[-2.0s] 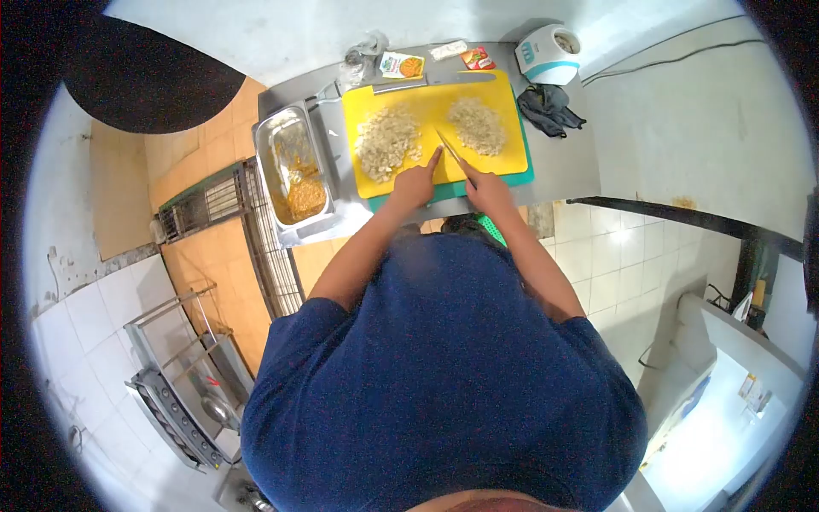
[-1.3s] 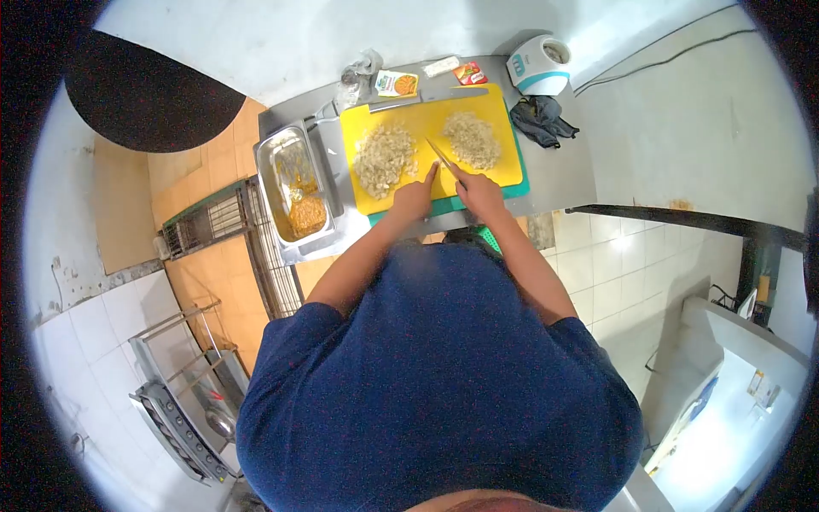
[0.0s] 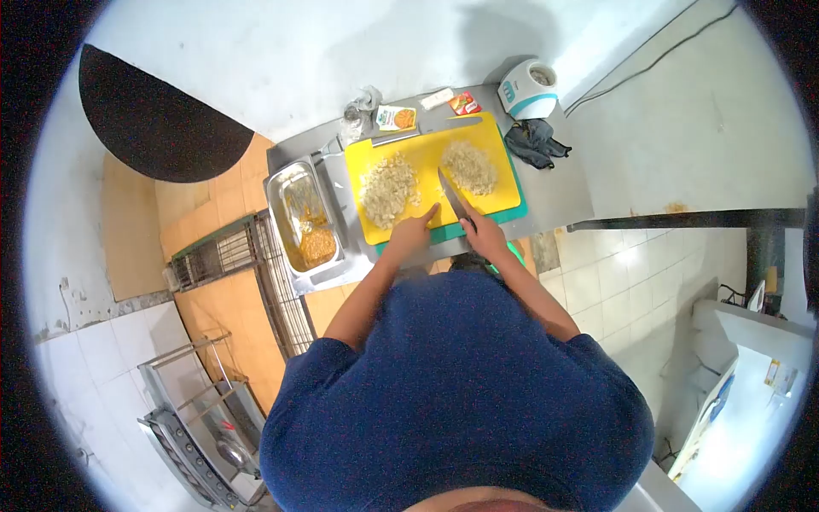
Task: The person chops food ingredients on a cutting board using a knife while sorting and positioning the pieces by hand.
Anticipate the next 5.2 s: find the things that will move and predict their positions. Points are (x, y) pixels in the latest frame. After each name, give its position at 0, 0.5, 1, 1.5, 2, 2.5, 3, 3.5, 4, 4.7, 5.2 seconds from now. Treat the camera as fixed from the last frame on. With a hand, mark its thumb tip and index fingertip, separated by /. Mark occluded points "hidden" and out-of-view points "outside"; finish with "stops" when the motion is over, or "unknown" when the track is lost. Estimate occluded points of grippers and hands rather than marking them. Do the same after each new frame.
black-handled kitchen knife: (454, 198) (466, 194) (471, 196) (476, 201) (470, 201) (464, 209) (464, 206) (474, 192) (468, 196) (462, 195) (461, 197)
small pale garlic piece: hidden hidden hidden hidden (403, 210) (413, 223) (436, 221) (437, 192) stops
left hand: (426, 233)/(435, 204) (419, 228)/(422, 212) (409, 219)/(405, 211) (415, 206)/(413, 204) (409, 210)/(405, 212) (415, 219)/(415, 219) (439, 223)/(435, 218) (438, 194)/(437, 193) stops
right hand: (462, 224)/(463, 203) (476, 216)/(478, 196) (486, 225)/(491, 211) (493, 229)/(494, 214) (483, 226)/(485, 211) (475, 236)/(477, 224) (472, 233)/(475, 220) (492, 213)/(495, 200) (485, 216)/(478, 199) (480, 214)/(467, 199) (483, 217)/(471, 203)

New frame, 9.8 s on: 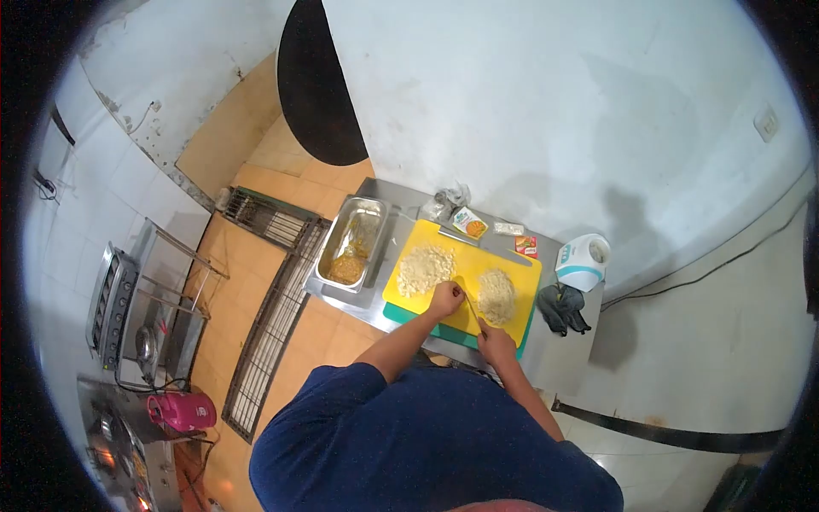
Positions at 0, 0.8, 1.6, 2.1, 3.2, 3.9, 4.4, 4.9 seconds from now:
left hand: (464, 294)/(460, 294) (463, 295)/(460, 295) (462, 295)/(460, 294) (462, 297)/(461, 295) (463, 295)/(461, 295) (463, 295)/(460, 295) (455, 289)/(456, 283) (429, 272)/(431, 267)

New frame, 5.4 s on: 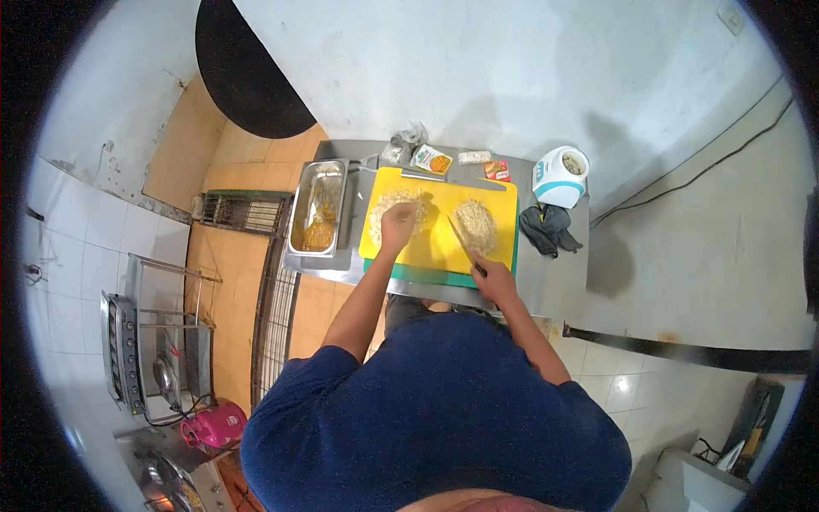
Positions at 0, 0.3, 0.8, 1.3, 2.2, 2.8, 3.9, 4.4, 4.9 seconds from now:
black-handled kitchen knife: (463, 243) (466, 247) (462, 250) (454, 249) (449, 230) (450, 240) (463, 240) (462, 247) (463, 249)
small pale garlic piece: hidden (425, 224) (438, 232) (438, 234) (438, 233) (440, 234) hidden hidden hidden
left hand: (413, 214)/(412, 208) (425, 229)/(426, 223) (439, 253)/(437, 232) (439, 258)/(435, 234) (437, 260)/(436, 234) (436, 261)/(435, 234) (444, 256)/(442, 231) (440, 257)/(439, 242) (432, 254)/(434, 243)
right hand: (472, 271)/(471, 251) (474, 272)/(472, 256) (472, 274)/(469, 257) (464, 270)/(460, 255) (460, 257)/(456, 240) (462, 264)/(459, 249) (470, 264)/(469, 247) (466, 271)/(465, 254) (466, 273)/(464, 256)

